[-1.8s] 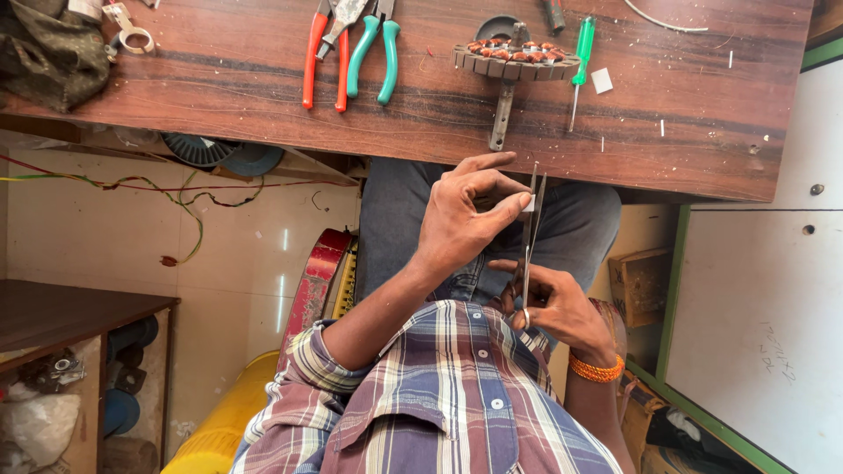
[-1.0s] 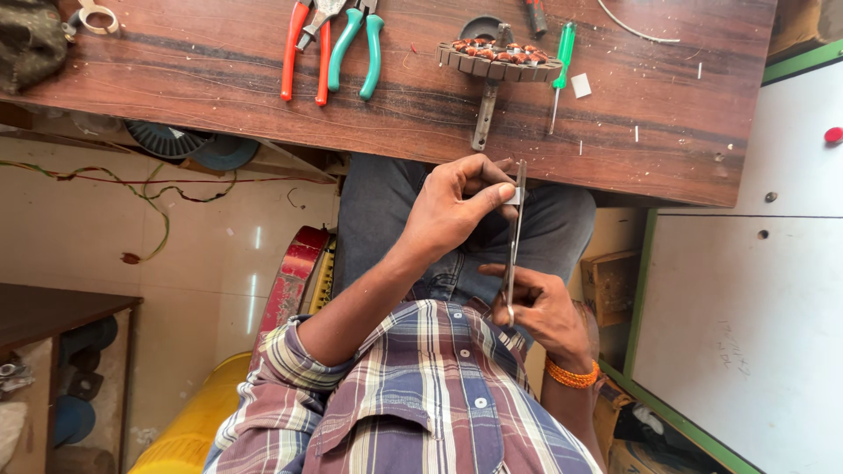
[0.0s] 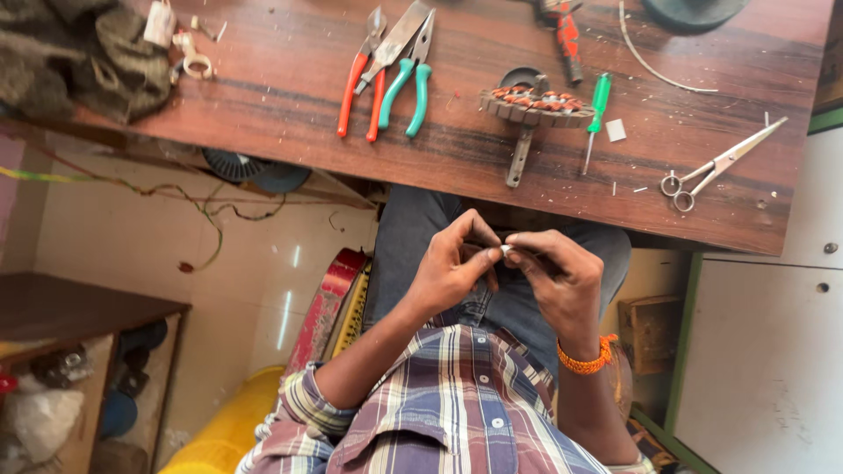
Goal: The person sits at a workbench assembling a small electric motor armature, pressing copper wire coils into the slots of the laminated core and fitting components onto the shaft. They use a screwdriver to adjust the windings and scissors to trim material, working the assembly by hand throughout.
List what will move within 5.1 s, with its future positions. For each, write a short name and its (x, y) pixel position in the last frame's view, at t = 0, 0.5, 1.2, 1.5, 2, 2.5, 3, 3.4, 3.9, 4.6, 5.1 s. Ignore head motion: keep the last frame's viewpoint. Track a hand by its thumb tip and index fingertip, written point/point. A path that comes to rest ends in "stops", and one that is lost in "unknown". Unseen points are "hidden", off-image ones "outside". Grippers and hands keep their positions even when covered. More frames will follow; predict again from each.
small white insulation paper piece: (506, 249) (519, 256) (531, 243) (531, 254) (519, 256) (508, 259) (497, 248) (498, 252) (508, 280) (621, 263) (595, 133)
left hand: (498, 253)/(491, 247) (511, 257)/(515, 254) (522, 258)/(522, 241) (522, 254)/(523, 243) (506, 253)/(509, 239) (499, 262)/(501, 260) (492, 246)/(493, 238) (493, 263)/(497, 245) (501, 282)/(506, 269) (521, 132)/(566, 65) (540, 116)/(558, 9)
right hand: (511, 251)/(513, 236) (525, 257)/(529, 253) (545, 243)/(537, 239) (533, 251)/(542, 240) (518, 248)/(524, 239) (513, 260)/(519, 261) (501, 249)/(506, 242) (503, 251)/(507, 244) (517, 276)/(516, 273) (625, 269)/(621, 258) (602, 130)/(612, 126)

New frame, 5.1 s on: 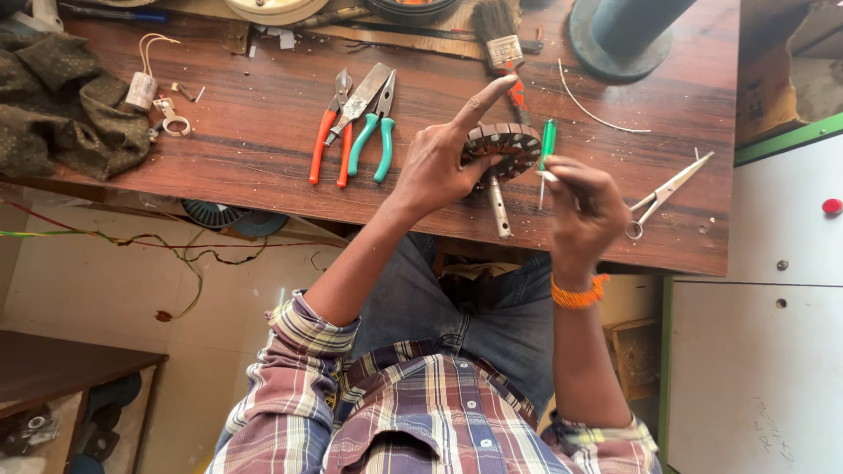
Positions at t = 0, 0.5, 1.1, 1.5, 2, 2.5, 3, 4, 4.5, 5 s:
motor armature with copper coils: (502, 149) (502, 148) (506, 153) (508, 154) (508, 157) (503, 164) (516, 175) (523, 170) (512, 182) (505, 190)
small white insulation paper piece: (547, 175) (503, 167) (526, 154) (518, 162) (519, 161) (521, 172) (519, 184) hidden hidden hidden
left hand: (497, 160)/(500, 72) (497, 163)/(509, 106) (506, 161)/(508, 136) (506, 164)/(505, 140) (508, 166)/(513, 143) (506, 179)/(524, 132) (507, 193)/(512, 164) (515, 185)/(505, 169) (510, 202)/(516, 171) (515, 213)/(497, 170)
right hand: (553, 172)/(560, 168) (510, 165)/(517, 162) (533, 154)/(544, 152) (529, 164)/(528, 155) (528, 169)/(529, 153) (530, 176)/(533, 168) (530, 189)/(531, 180) (532, 185)/(523, 175) (513, 186)/(543, 162) (511, 207)/(523, 165)

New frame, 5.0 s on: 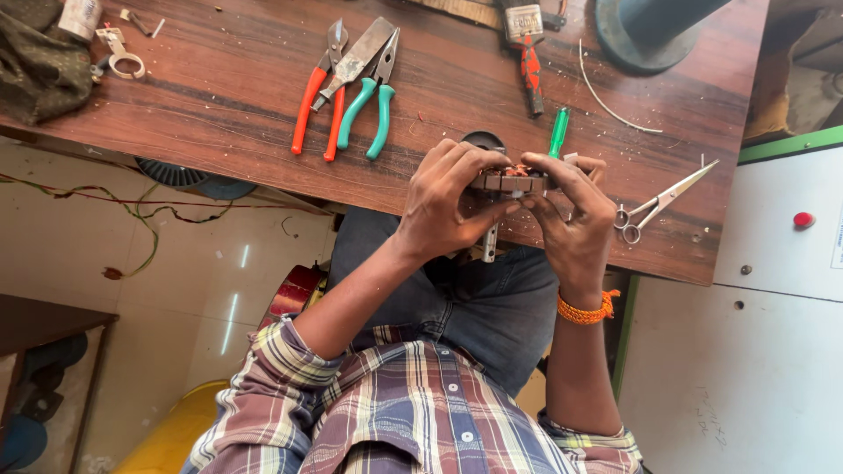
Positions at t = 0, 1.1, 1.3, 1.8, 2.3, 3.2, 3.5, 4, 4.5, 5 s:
motor armature with copper coils: (510, 182) (494, 205) (496, 203) (513, 179) (510, 168) (508, 155) (518, 152) (513, 155) (500, 152) (503, 146)
green screwdriver: (558, 134) (558, 134) (558, 134) (558, 134) (558, 134) (558, 134) (558, 134) (586, 124) (591, 136) (569, 141)
left hand: (516, 207)/(504, 159) (488, 233)/(482, 205) (494, 228)/(484, 201) (506, 202)/(519, 160) (500, 178)/(513, 139) (503, 166)/(520, 113) (506, 165)/(542, 99) (507, 158)/(564, 90) (511, 160)/(534, 88) (511, 156)/(529, 103)
right hand: (512, 200)/(530, 155) (501, 221)/(514, 194) (507, 214)/(515, 198) (526, 183)/(567, 141) (541, 209)/(531, 184) (577, 196)/(580, 150) (582, 172)/(568, 150) (563, 142)/(587, 99) (561, 136)/(595, 118) (556, 142)/(637, 71)

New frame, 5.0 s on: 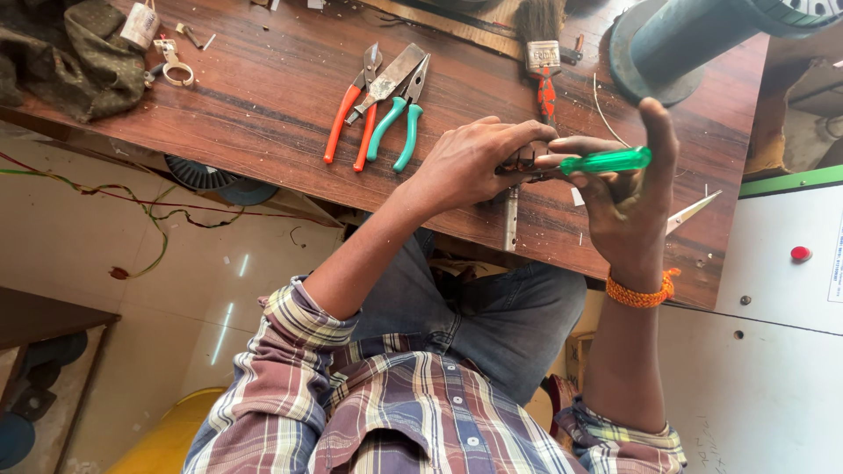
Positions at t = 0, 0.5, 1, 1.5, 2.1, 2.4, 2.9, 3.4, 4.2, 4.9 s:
motor armature with copper coils: (522, 167) (524, 166) (518, 168) (515, 160) (504, 165) (502, 165) (509, 163) (514, 161) (512, 187) (500, 175)
green screwdriver: (595, 163) (603, 152) (581, 168) (655, 183) (620, 179) (606, 173) (594, 158) (596, 172) (561, 140) (561, 140)
left hand: (528, 177)/(548, 129) (532, 179)/(549, 130) (525, 185)/(545, 126) (518, 174)/(524, 141) (511, 178)/(524, 145) (510, 178)/(522, 147) (514, 174)/(521, 142) (517, 173)/(528, 140) (503, 195)/(542, 171) (492, 191)/(511, 134)
right hand: (575, 165)/(654, 105) (581, 157)/(662, 100) (548, 168)/(603, 118) (635, 175)/(719, 156) (602, 176)/(660, 157) (580, 170)/(638, 151) (574, 157)/(612, 136) (565, 167)/(628, 140) (530, 205)/(544, 165) (521, 196)/(521, 147)

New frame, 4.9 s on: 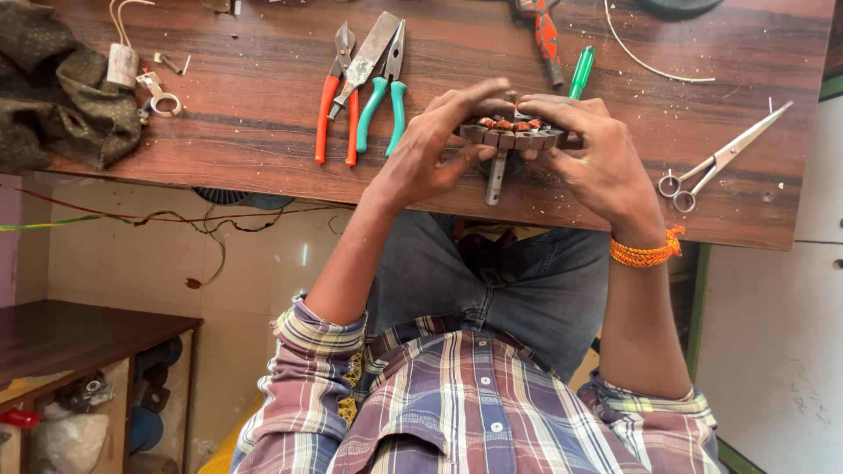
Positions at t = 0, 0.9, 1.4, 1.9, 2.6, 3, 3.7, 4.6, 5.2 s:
steel scissors: (723, 157) (723, 157) (723, 157) (723, 157) (723, 157) (723, 157) (723, 157) (706, 162) (713, 165)
bunch of white paper squares: outside outside outside outside hidden hidden (280, 18) (266, 23) (266, 23)
left hand: (496, 156)/(504, 90) (507, 158)/(514, 127) (490, 116)/(493, 61) outside (212, 7)/outside (225, 5)/outside (246, 9)/outside (314, 53)/(324, 33) (300, 196)/(298, 189)
right hand: (532, 154)/(524, 100) (505, 158)/(527, 126) (534, 153)/(572, 83) (690, 192)/(698, 172) (667, 207)/(664, 188) (656, 211)/(648, 194) (658, 211)/(648, 196) (668, 215)/(659, 196) (668, 210)/(675, 213)

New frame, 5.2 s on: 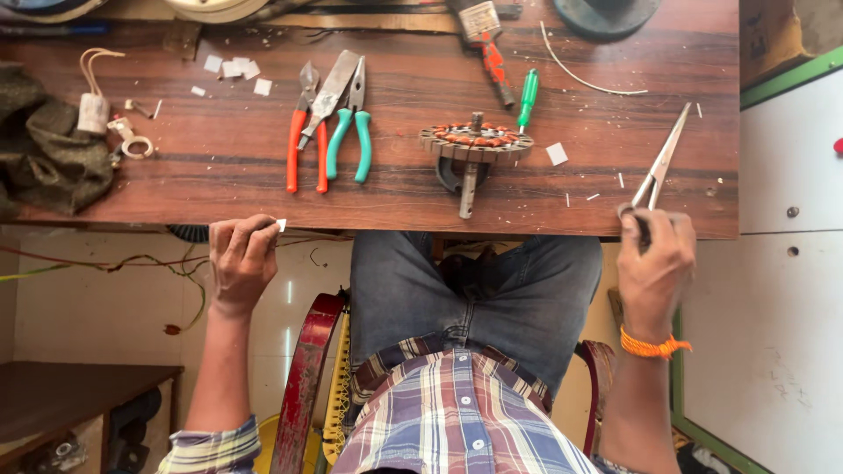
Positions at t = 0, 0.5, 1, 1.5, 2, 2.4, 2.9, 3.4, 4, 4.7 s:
steel scissors: (660, 169) (654, 257) (500, 297) (474, 300) (478, 299) (478, 297) (496, 290) (524, 273) (487, 298) (480, 301)
small white insulation paper piece: (281, 225) (385, 262) (465, 274) (464, 267) (469, 265) (468, 264) (463, 251) (451, 260) (471, 259) (468, 260)
left hand: (276, 229)/(273, 223) (379, 255)/(376, 252) (459, 269)/(466, 262) (459, 260)/(464, 259) (464, 259)/(469, 257) (464, 256)/(466, 254) (456, 246)/(461, 245) (445, 263)/(454, 253) (464, 256)/(467, 243) (463, 254)/(465, 249)
right hand: (627, 214)/(634, 215) (598, 280)/(602, 253) (497, 372)/(475, 321) (481, 377)/(458, 333) (482, 374)/(463, 326) (481, 369)/(464, 328) (484, 350)/(471, 319) (500, 338)/(488, 295) (482, 383)/(460, 325) (482, 379)/(461, 332)

